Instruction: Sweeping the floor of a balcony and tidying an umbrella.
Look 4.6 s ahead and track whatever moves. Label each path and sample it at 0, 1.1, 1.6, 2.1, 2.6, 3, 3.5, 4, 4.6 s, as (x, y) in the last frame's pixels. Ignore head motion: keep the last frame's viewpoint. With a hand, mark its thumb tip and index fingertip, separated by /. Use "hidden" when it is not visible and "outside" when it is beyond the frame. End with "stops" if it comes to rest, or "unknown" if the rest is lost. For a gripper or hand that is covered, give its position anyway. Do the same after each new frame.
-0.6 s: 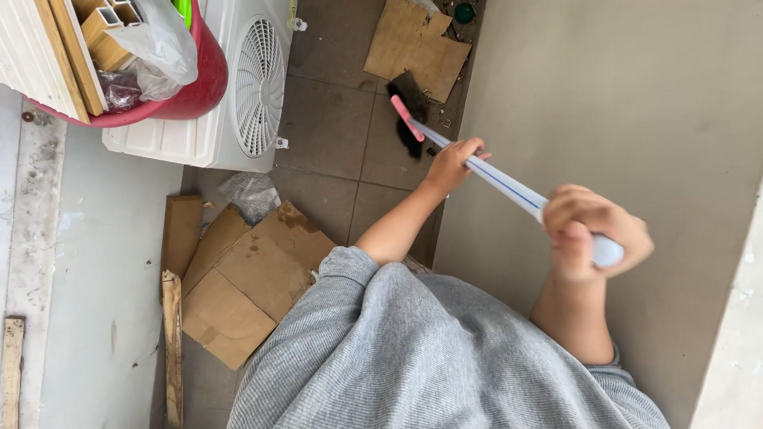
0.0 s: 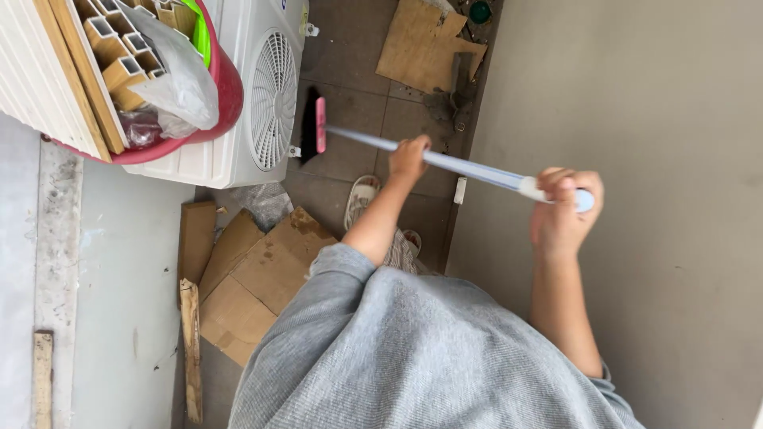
broom with pale blue handle and pink head: (447, 162) (490, 121) (469, 151) (508, 172) (504, 160) (560, 248) (540, 326) outside outside
left hand: (428, 153)/(430, 146) (498, 168)/(490, 154) (453, 170)/(458, 165) (484, 181)/(492, 177) (487, 162)/(492, 154) (540, 261)/(540, 250) (493, 326)/(499, 323) (409, 406)/(416, 402) outside
right hand: (573, 177)/(571, 191) (587, 151)/(609, 163) (487, 193)/(499, 212) (593, 276)/(607, 302) (562, 226)/(567, 249) (663, 310)/(651, 320) (604, 394)/(591, 406) outside outside

